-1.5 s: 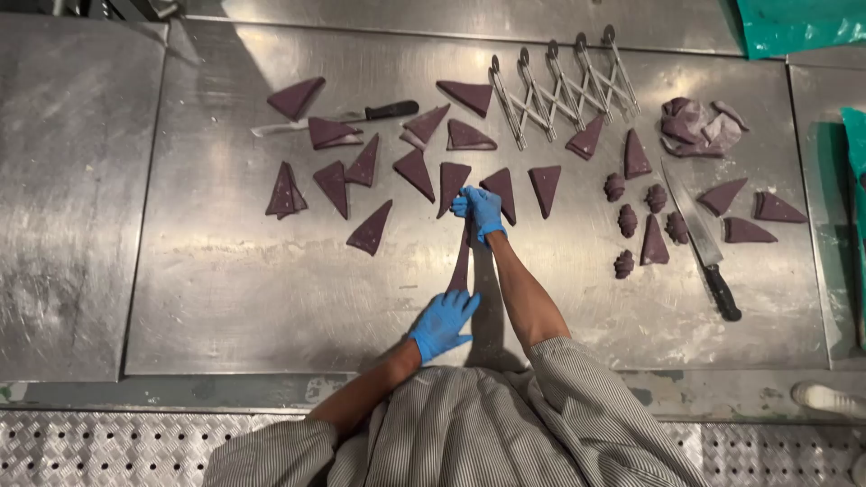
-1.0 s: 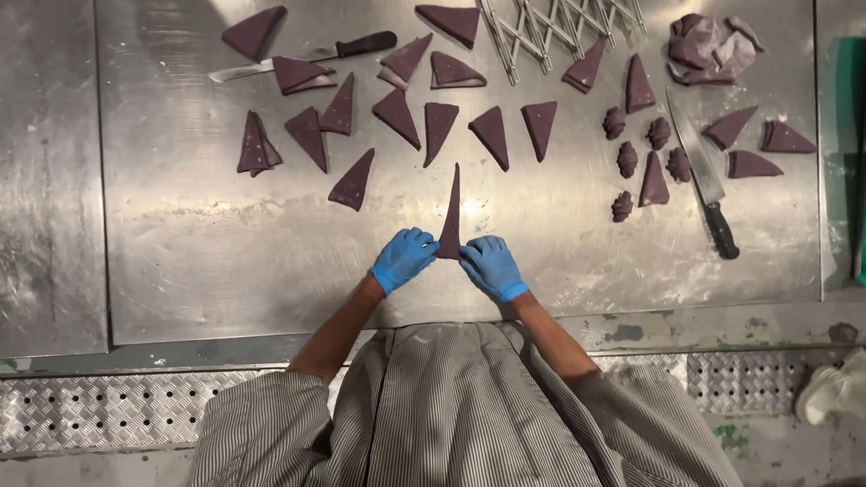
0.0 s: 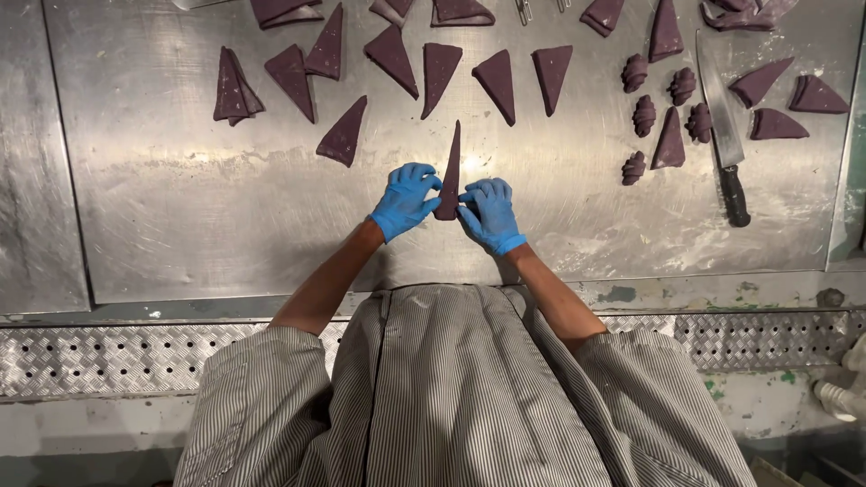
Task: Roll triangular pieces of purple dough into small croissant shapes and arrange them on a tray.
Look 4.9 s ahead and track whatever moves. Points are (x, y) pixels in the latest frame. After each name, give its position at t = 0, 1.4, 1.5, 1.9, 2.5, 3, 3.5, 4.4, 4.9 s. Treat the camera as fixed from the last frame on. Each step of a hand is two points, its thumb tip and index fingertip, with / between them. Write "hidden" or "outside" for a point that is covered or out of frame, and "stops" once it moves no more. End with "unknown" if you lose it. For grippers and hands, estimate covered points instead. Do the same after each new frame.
purple dough piece: (449, 183) (451, 174) (453, 173) (449, 168) (456, 146) (462, 157) (478, 162) (543, 171) (535, 157)
left hand: (438, 201)/(437, 187) (445, 209)/(446, 199) (444, 205)/(447, 195) (447, 201)/(450, 183) (451, 176)/(468, 151) (450, 160)/(460, 155) (472, 171)/(484, 163) (509, 175)/(525, 165) (503, 163)/(517, 153)
right hand: (459, 210)/(463, 199) (448, 217)/(453, 199) (451, 210)/(454, 198) (451, 198)/(453, 183) (455, 178)/(460, 162) (471, 165)/(476, 132) (487, 174)/(497, 137) (536, 178)/(541, 140) (532, 162)/(532, 138)

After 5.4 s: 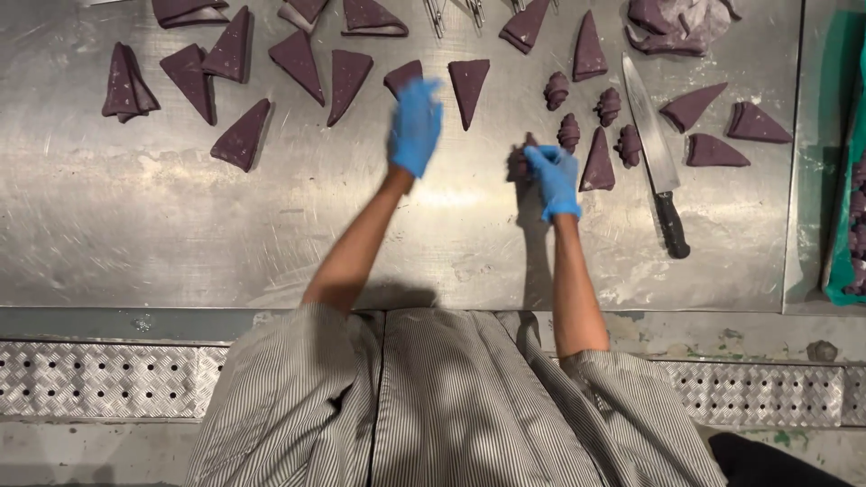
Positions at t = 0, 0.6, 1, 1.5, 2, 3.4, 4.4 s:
purple dough piece: (529, 153) (550, 172) stops
purple dough piece: (403, 76) (422, 83) (406, 74) (434, 201) (427, 211) (421, 179) (421, 222)
left hand: (440, 105)/(435, 85) (416, 72)/(420, 61) (428, 93)/(442, 69) (434, 247)/(446, 212) (414, 231)/(420, 225) (451, 272)/(440, 225) (401, 260)/(410, 250)
right hand: (528, 150)/(529, 152) (498, 163)/(513, 151) (470, 159)/(468, 151) (444, 174)/(428, 175) (422, 187)/(413, 188) (414, 94)/(408, 105) (443, 261)/(439, 250)

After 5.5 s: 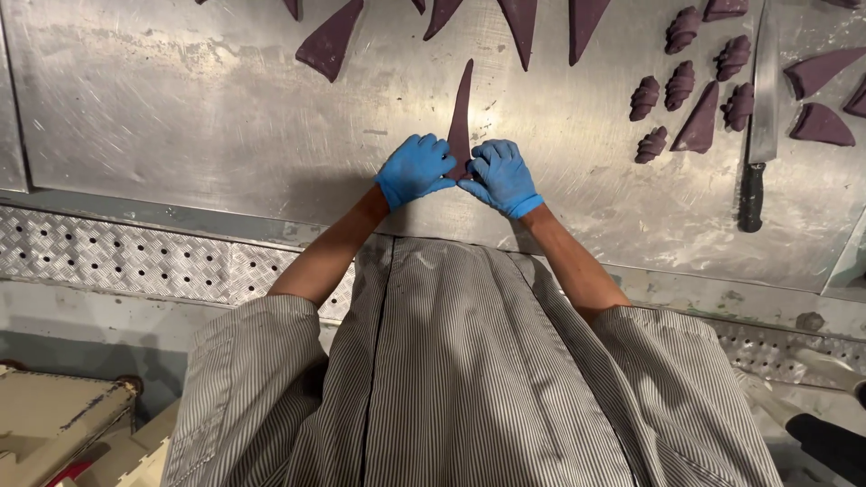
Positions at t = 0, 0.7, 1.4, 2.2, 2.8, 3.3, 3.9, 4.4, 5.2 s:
purple dough piece: (459, 135) (458, 130) (456, 118) (462, 103) (473, 120) (453, 139) (456, 146) (481, 140) (689, 119)
left hand: (450, 186)/(443, 163) (454, 162)/(445, 144) (455, 157)/(453, 145) (460, 118)/(469, 85) (456, 129)/(476, 119) (444, 150)/(453, 129) (448, 157)/(457, 135) (465, 151)/(478, 129) (456, 150)/(453, 122)
right hand: (460, 185)/(472, 166) (460, 173)/(471, 156) (458, 160)/(462, 140) (471, 119)/(478, 93) (475, 133)/(481, 81) (469, 156)/(470, 103) (472, 151)/(477, 104) (489, 151)/(496, 108) (668, 126)/(683, 135)

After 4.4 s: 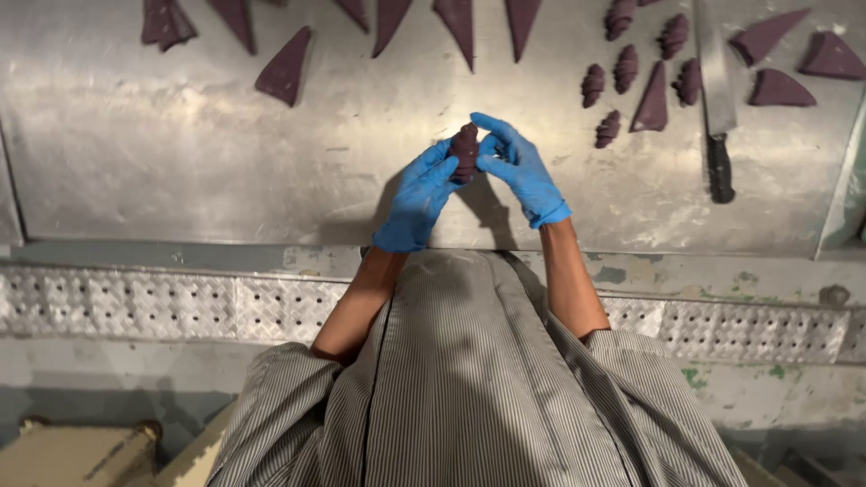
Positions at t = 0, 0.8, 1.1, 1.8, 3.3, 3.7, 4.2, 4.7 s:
purple dough piece: (464, 153) (673, 94) (724, 130) stops
purple dough piece: (457, 23) (457, 23) (457, 23) outside (494, 123) (490, 86) (488, 114) (485, 137)
left hand: (451, 164)/(462, 141) (445, 163)/(438, 136) outside (487, 20)/(483, 5) (505, 217)/(495, 171) (509, 215)/(502, 171) (497, 206)/(494, 153) (459, 182)/(458, 176)
right hand: (475, 161)/(475, 119) (653, 105)/(670, 111) (644, 104)/(647, 108) (546, 129)/(522, 127) (484, 88)/(476, 93) (487, 14)/(477, 24) (503, 89)/(511, 66) (500, 186)/(498, 177)

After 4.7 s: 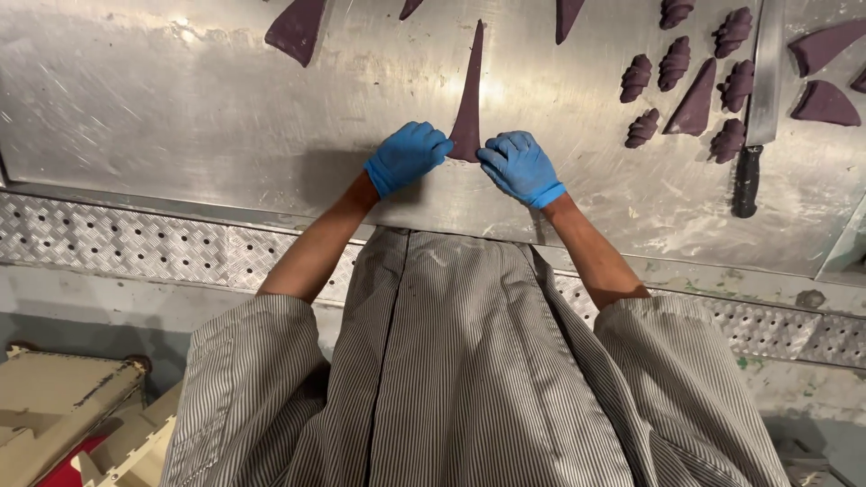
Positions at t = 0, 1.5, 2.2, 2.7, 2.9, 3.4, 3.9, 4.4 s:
purple dough piece: (468, 111) (455, 114) (455, 110) (453, 109) (453, 107) (453, 91) (469, 71) (486, 79)
left hand: (441, 153)/(441, 147) (456, 162)/(444, 144) (459, 147)/(448, 133) (461, 146)/(458, 129) (460, 139)/(455, 126) (462, 122)/(459, 100) (469, 84)/(472, 67) (474, 83)/(490, 75)
right hand: (484, 164)/(483, 155) (460, 163)/(468, 141) (461, 157)/(467, 144) (461, 149)/(467, 136) (462, 144)/(467, 128) (462, 123)/(465, 100) (483, 91)/(510, 45) (497, 89)/(514, 35)

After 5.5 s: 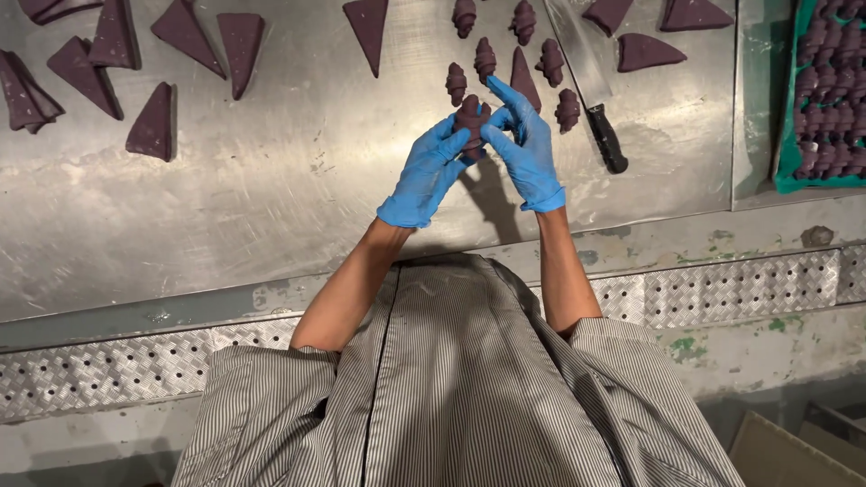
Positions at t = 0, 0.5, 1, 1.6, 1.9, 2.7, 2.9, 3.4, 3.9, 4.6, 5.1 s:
purple dough piece: (471, 126) (483, 148) (478, 147) (584, 78) (650, 145) (744, 84) (787, 42) outside outside outside outside
rolled purple croissant: (548, 112) (548, 112) (548, 112) (627, 135) (817, 125) outside outside outside outside stops
left hand: (462, 133)/(473, 111) (471, 143)/(499, 132) (474, 143)/(490, 132) (590, 69)/(603, 65) (657, 136)/(663, 131) (755, 82)/(755, 70) (803, 37)/(793, 28) outside outside outside (531, 130)/(509, 123)
right hand: (483, 128)/(493, 79) (498, 147)/(518, 94) (539, 114)/(572, 101) (617, 139)/(617, 126) (800, 125)/(797, 127) outside outside outside outside outside outside

